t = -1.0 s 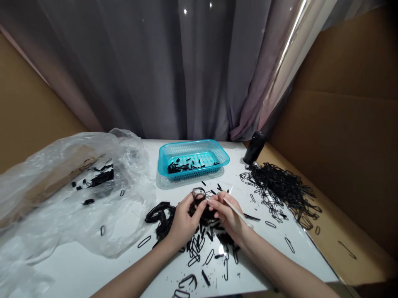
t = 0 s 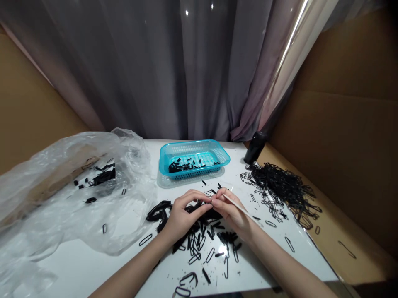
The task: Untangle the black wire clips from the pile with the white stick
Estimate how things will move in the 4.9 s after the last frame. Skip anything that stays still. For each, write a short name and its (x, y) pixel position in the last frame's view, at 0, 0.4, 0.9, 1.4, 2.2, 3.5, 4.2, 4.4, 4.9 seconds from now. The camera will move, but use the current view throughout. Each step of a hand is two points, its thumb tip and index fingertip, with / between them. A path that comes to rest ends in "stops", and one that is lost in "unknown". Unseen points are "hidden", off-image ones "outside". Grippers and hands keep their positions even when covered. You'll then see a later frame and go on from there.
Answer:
white stick: (243, 211) (243, 212) (239, 210) (240, 210) (252, 199) (254, 200) (252, 209) (245, 210) (243, 212)
tangled bunch of black wire clips: (204, 212) (204, 213) (205, 213) (206, 214) (208, 213) (216, 204) (212, 203) (210, 203) (210, 206)
left hand: (210, 205)/(210, 203) (209, 203)/(207, 204) (207, 205)/(207, 209) (206, 209)/(210, 211) (199, 193)/(199, 186) (210, 203)/(209, 207) (210, 199)/(210, 192) (209, 200)/(208, 196) (210, 202)/(209, 204)
right hand: (213, 202)/(219, 199) (214, 202)/(222, 202) (212, 203)/(225, 206) (212, 205)/(224, 206) (237, 177)/(238, 180) (239, 178)/(236, 184) (218, 195)/(218, 194) (215, 202)/(213, 200) (214, 205)/(210, 201)

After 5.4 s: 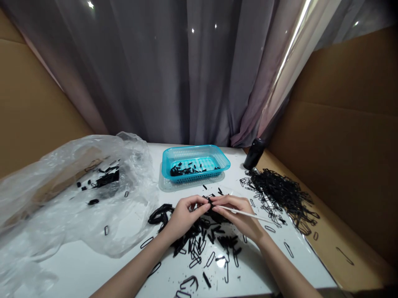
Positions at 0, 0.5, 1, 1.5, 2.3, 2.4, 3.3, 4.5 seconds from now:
white stick: (244, 214) (246, 213) (245, 219) (245, 225) (256, 207) (256, 206) (253, 204) (244, 229)
tangled bunch of black wire clips: (212, 210) (213, 211) (211, 212) (210, 213) (215, 216) (215, 216) (202, 225) (201, 229)
left hand: (210, 204)/(210, 208) (210, 204)/(210, 208) (210, 205)/(209, 209) (210, 205)/(209, 209) (209, 207)/(204, 212) (208, 208)/(204, 212) (212, 208)/(211, 205) (211, 206)/(205, 214)
right hand: (216, 209)/(212, 207) (216, 208)/(213, 206) (214, 209)/(210, 208) (215, 210)/(209, 207) (223, 196)/(220, 195) (223, 195)/(221, 195) (219, 199)/(218, 201) (215, 201)/(211, 202)

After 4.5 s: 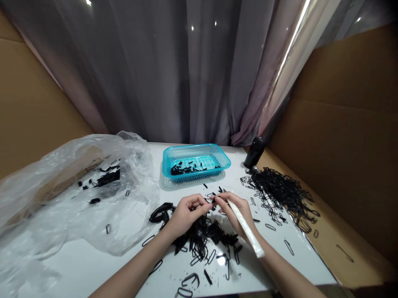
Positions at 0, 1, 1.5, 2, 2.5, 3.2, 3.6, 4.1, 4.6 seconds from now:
white stick: (245, 227) (247, 221) (250, 212) (246, 216) (243, 221) (243, 217) (240, 222) (235, 235) (238, 216)
tangled bunch of black wire clips: (201, 227) (203, 229) (202, 237) (205, 228) (204, 231) stops
left hand: (212, 204)/(206, 213) (213, 205)/(204, 216) (216, 214)/(207, 224) (215, 214)/(215, 205) (210, 210)/(212, 215) (213, 213)/(214, 207) (211, 211)/(214, 215) (208, 208)/(212, 211) (210, 209)/(211, 216)
right hand: (216, 199)/(212, 200) (216, 202)/(215, 208) (225, 190)/(222, 197) (216, 198)/(216, 208) (215, 202)/(216, 211) (216, 202)/(215, 211) (213, 202)/(216, 208) (214, 208)/(210, 209) (213, 206)/(218, 203)

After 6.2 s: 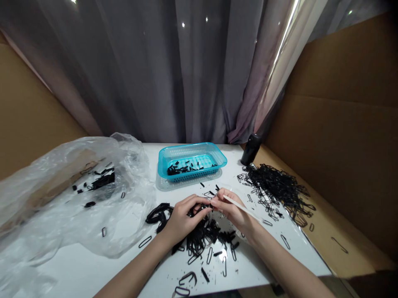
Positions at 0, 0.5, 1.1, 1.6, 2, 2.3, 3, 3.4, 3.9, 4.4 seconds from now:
white stick: (243, 209) (241, 212) (245, 199) (245, 205) (243, 215) (254, 214) (244, 205) (244, 204) (243, 203) (248, 208)
left hand: (209, 208)/(210, 204) (207, 205)/(207, 207) (204, 204)/(205, 206) (204, 202)/(206, 198) (208, 204)/(210, 204) (205, 201)/(205, 200) stops
right hand: (213, 202)/(221, 201) (210, 203)/(222, 203) (222, 188)/(227, 190) (217, 195)/(223, 195) (212, 200)/(222, 199) (233, 186)/(214, 192) (212, 197)/(211, 198) (211, 198)/(210, 199) (211, 197)/(211, 199) (215, 194)/(214, 196)

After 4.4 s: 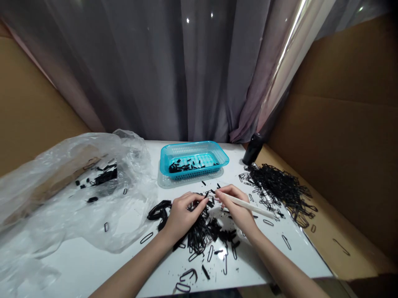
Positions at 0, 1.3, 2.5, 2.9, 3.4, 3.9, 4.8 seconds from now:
white stick: (250, 207) (224, 227) (237, 213) (235, 208) (224, 220) (239, 204) (231, 219)
tangled bunch of black wire clips: (200, 227) (200, 230) (198, 226) (198, 224) (201, 213) (207, 211) (208, 211)
left hand: (207, 200)/(206, 204) (207, 206)/(210, 204) (205, 200)/(207, 197) (200, 196)/(204, 186) (200, 193)/(200, 180) (207, 201)/(207, 191) (209, 201)/(208, 202)
right hand: (217, 192)/(216, 194) (214, 206)/(210, 210) (213, 198)/(212, 192) (219, 189)/(218, 186) (203, 211)/(213, 205) (216, 200)/(220, 197) (214, 199)/(225, 201)

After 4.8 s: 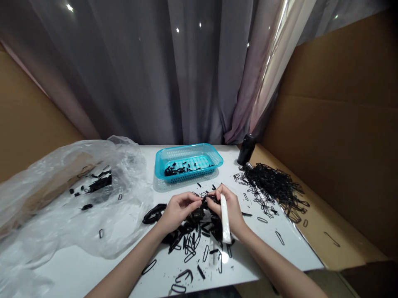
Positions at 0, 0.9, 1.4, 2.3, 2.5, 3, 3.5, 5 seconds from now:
white stick: (225, 218) (242, 209) (238, 211) (230, 216) (230, 218) (233, 226) (231, 219) (230, 217)
right hand: (207, 199)/(218, 201) (230, 179)/(219, 182) (208, 199)/(207, 198) (205, 203)/(201, 201) (206, 203)/(202, 202) (209, 200)/(203, 200) (206, 202)/(203, 203) (205, 206)/(202, 204)

